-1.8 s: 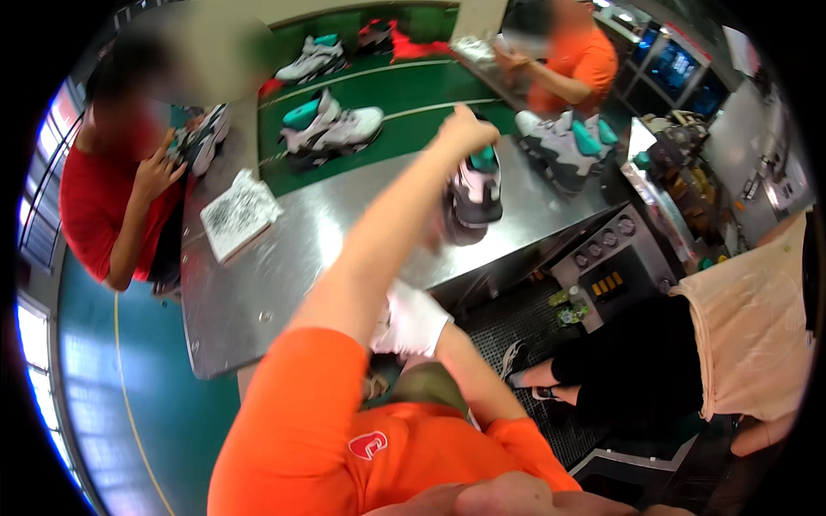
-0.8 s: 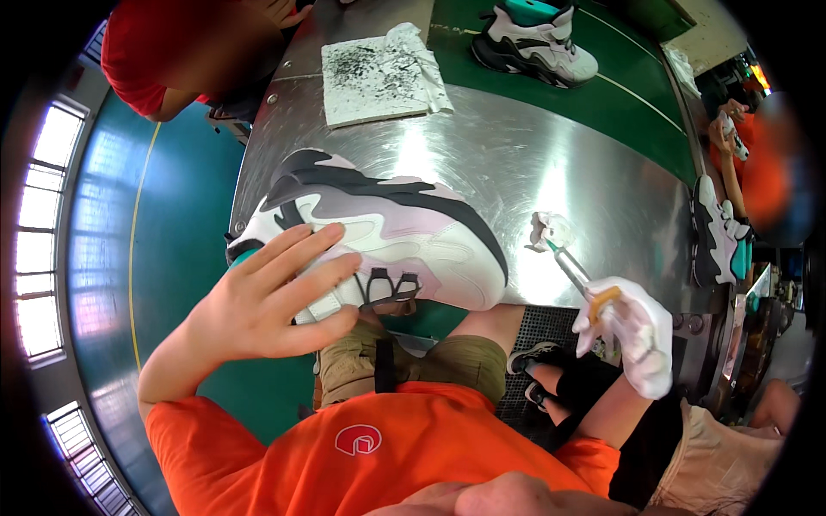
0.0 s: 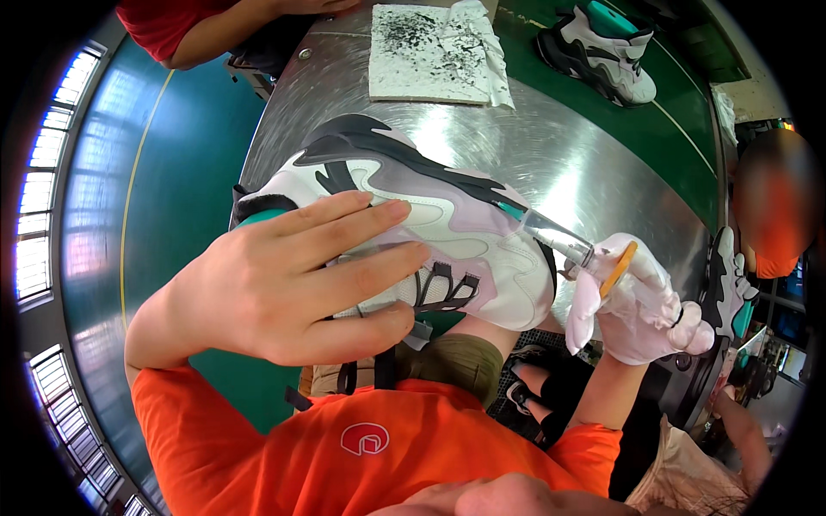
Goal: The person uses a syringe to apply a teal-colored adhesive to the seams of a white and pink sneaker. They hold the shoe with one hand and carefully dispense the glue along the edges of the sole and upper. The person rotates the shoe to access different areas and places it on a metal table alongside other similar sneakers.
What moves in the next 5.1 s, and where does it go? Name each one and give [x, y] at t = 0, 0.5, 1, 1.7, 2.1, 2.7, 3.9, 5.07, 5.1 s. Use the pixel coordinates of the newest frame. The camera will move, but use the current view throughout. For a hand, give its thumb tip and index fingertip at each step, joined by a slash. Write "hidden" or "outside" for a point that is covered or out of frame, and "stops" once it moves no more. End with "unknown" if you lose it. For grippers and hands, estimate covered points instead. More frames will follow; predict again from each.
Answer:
syringe with teal tip: [558, 236] [581, 293] [593, 162] [517, 145] [601, 305] [559, 231] [578, 257] [577, 120] [591, 124]
white and pink sneaker: [407, 226] [439, 234] [419, 229] [404, 232] [416, 226] [407, 221] [425, 224] [408, 220] [410, 219]
right hand: [707, 346]/[580, 238] [526, 383]/[566, 312] [627, 280]/[597, 181] [570, 248]/[538, 156] [611, 400]/[615, 320] [709, 346]/[586, 234] [698, 365]/[598, 263] [555, 209]/[571, 130] [567, 212]/[584, 133]

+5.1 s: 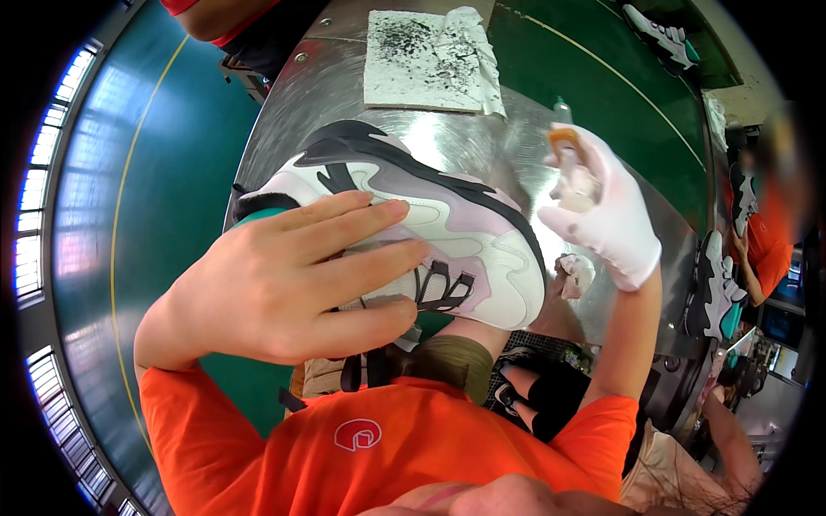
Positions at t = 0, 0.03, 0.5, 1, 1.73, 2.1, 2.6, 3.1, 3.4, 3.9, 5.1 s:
syringe with teal tip: [564, 129] [578, 132] [591, 309] [566, 274] [564, 312] [555, 315] [539, 300] [524, 299] [502, 288] [485, 281] [560, 270]
white and pink sneaker: [400, 226] [403, 225] [406, 228] [412, 227] [429, 255] [411, 260] [395, 232] [428, 223] [451, 214] [437, 192] [443, 205]
crumpled white tissue: [574, 273] [574, 273] [577, 277] [580, 259] [582, 235] stops
left hand: [371, 304]/[384, 295] [370, 305]/[384, 295] [366, 306]/[377, 303] [365, 304]/[380, 300] [359, 333]/[377, 328] [375, 351]/[380, 342] [358, 313]/[369, 304] [352, 297]/[381, 266] [358, 254]/[397, 203] [352, 213]/[386, 151] [487, 178]/[447, 138]
right hand: [542, 215]/[559, 138] [553, 218]/[571, 141] [580, 384]/[594, 326] [669, 406]/[589, 289] [635, 415]/[580, 321] [613, 425]/[563, 324] [590, 422]/[538, 312] [505, 419]/[514, 322] [457, 411]/[495, 321] [442, 383]/[477, 315] [521, 343]/[555, 285]

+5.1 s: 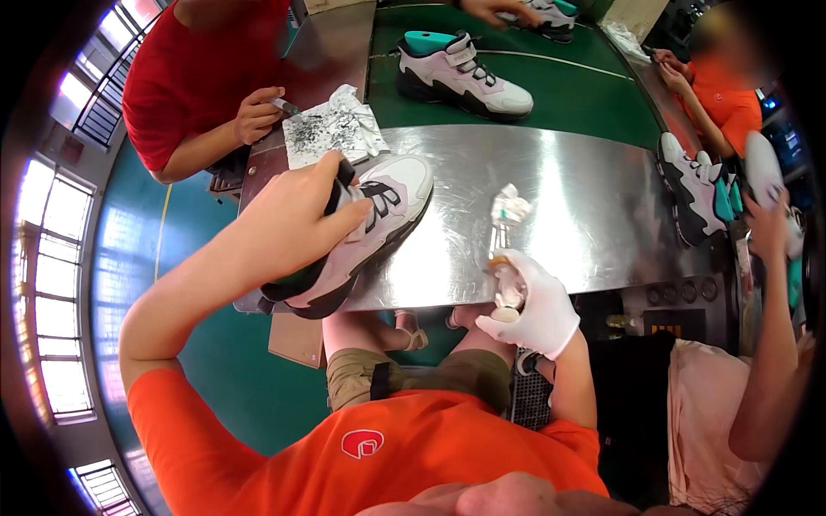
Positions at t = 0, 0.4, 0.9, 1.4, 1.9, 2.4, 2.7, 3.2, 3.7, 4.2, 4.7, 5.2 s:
syringe with teal tip: [499, 248] [520, 245] [554, 216] [540, 154] [518, 143] [434, 141] [436, 163] [451, 180] [592, 235] [598, 253] [601, 269] [604, 288]
white and pink sneaker: [355, 235] [362, 242] [378, 249] [383, 230] [383, 217] [391, 217] [393, 231] [400, 233] [458, 152] [656, 107] [734, 159] [734, 159]
white and pink sneaker: [767, 181] [767, 181] [767, 181] [767, 181] [767, 181] [767, 181] [767, 181] [767, 181] [767, 181] [767, 181] [739, 256] [602, 228]
left hand: [372, 202]/[344, 188] [437, 168]/[415, 167] [392, 171]/[423, 106] [406, 134]/[441, 93] [393, 130]/[429, 86] [318, 128]/[341, 88] [307, 137]/[326, 105] [312, 146]/[330, 114] [484, 25]/[489, 12] [600, 100]/[585, 78] [707, 182]/[683, 141] [468, 264]/[508, 244]
right hand: [490, 326]/[504, 263] [498, 314]/[517, 246] [589, 261]/[564, 210] [713, 359]/[578, 172] [699, 338]/[563, 140] [596, 251]/[467, 145] [556, 209]/[468, 168] [589, 274]/[483, 176] [521, 321]/[572, 250] [541, 311]/[584, 266] [533, 325]/[577, 279] [554, 362]/[591, 294]

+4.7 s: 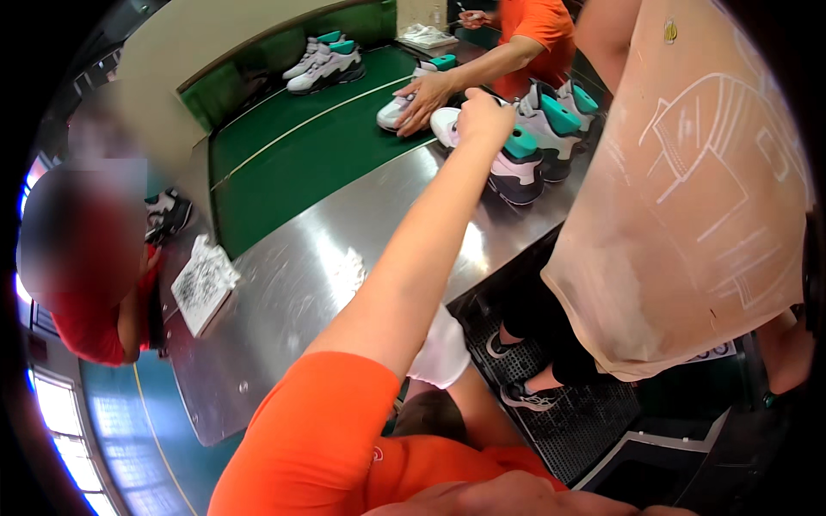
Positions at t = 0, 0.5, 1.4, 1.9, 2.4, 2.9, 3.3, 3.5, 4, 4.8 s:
syringe with teal tip: [410, 273] [403, 290] [294, 315] [292, 319] [306, 322] [329, 327] [335, 334] [324, 338] [332, 333] [330, 331]
white and pink sneaker: [497, 152] [271, 246] [257, 363] [260, 363] [263, 370] [264, 379] [263, 375] [264, 374] [263, 350] [250, 327]
left hand: [510, 112]/[469, 99] [234, 331]/[239, 308] [232, 411]/[219, 408] [234, 417]/[223, 412] [239, 423]/[234, 417] [252, 435]/[251, 428] [253, 431]/[254, 425] [254, 429]/[255, 424] [231, 406]/[222, 386] [209, 362]/[200, 311]
right hand: [384, 353]/[399, 294] [400, 378]/[401, 302] [351, 313]/[322, 304] [346, 314]/[318, 310] [392, 335]/[334, 316] [441, 352]/[354, 322] [437, 389]/[360, 333] [382, 395]/[350, 345] [377, 448]/[336, 361] [349, 428]/[335, 386]

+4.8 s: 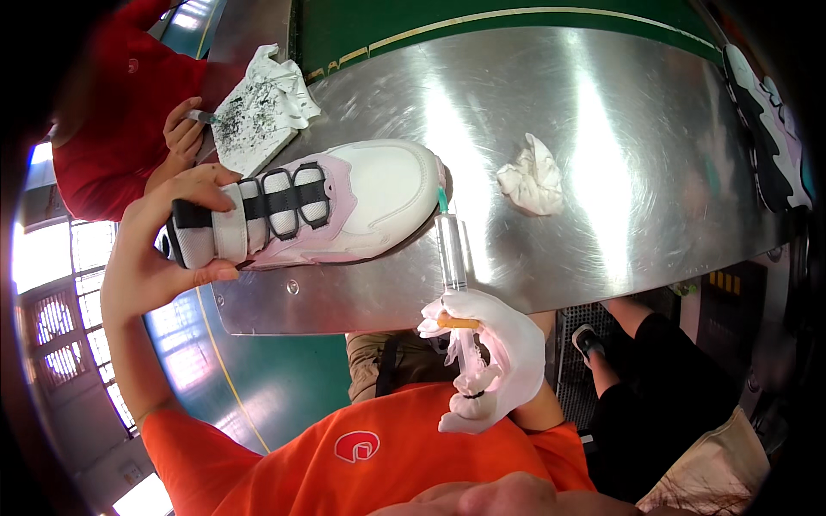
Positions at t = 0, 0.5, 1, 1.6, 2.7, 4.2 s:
syringe with teal tip: [450, 252] [446, 251] [90, 352] [212, 176] [366, 174] hidden
white and pink sneaker: [310, 209] [289, 221] [178, 431] [255, 261] [293, 237] outside
left hand: [234, 289]/[219, 200] [405, 206]/[414, 168] [91, 327]/[144, 132] [155, 177]/[190, 136] [187, 152]/[220, 130] [744, 76]/[713, 36]
right hand: [438, 411]/[441, 356] [458, 401]/[443, 290] unknown

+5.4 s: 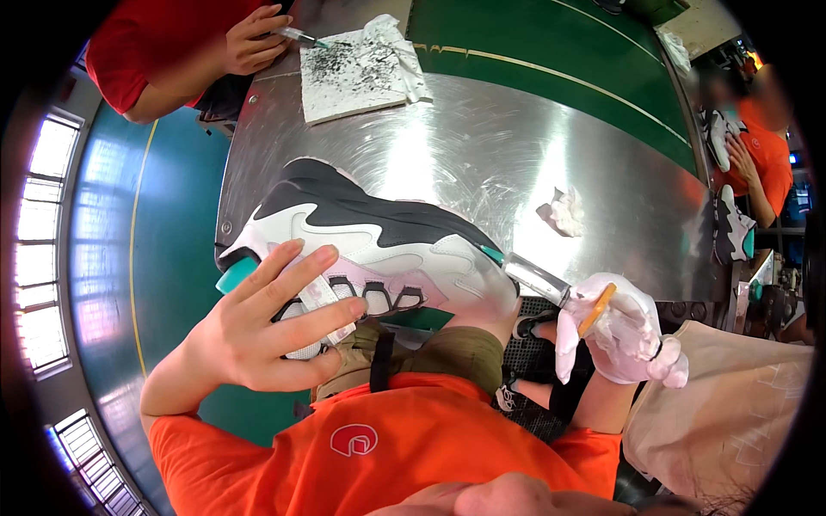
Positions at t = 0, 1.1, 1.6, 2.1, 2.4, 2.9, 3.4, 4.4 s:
syringe with teal tip: [536, 277] [552, 300] [543, 308] [528, 301] [511, 276] [482, 262] [499, 260] [450, 101]
white and pink sneaker: [374, 252] [361, 267] [348, 256] [356, 241] [384, 217] [375, 198] [355, 196] [387, 190]
left hand: [318, 337]/[316, 348] [347, 369]/[351, 376] [344, 353]/[351, 365] [341, 347]/[345, 344] [307, 304]/[341, 286] [308, 213]/[349, 182] [484, 217]/[472, 196] [299, 74]/[326, 56]
right hand: [676, 392]/[573, 281] [648, 404]/[571, 307] [615, 421]/[557, 316] [536, 441]/[526, 320] [493, 418]/[504, 315] [459, 375]/[479, 299] [495, 385]/[500, 290] [610, 217]/[504, 122]

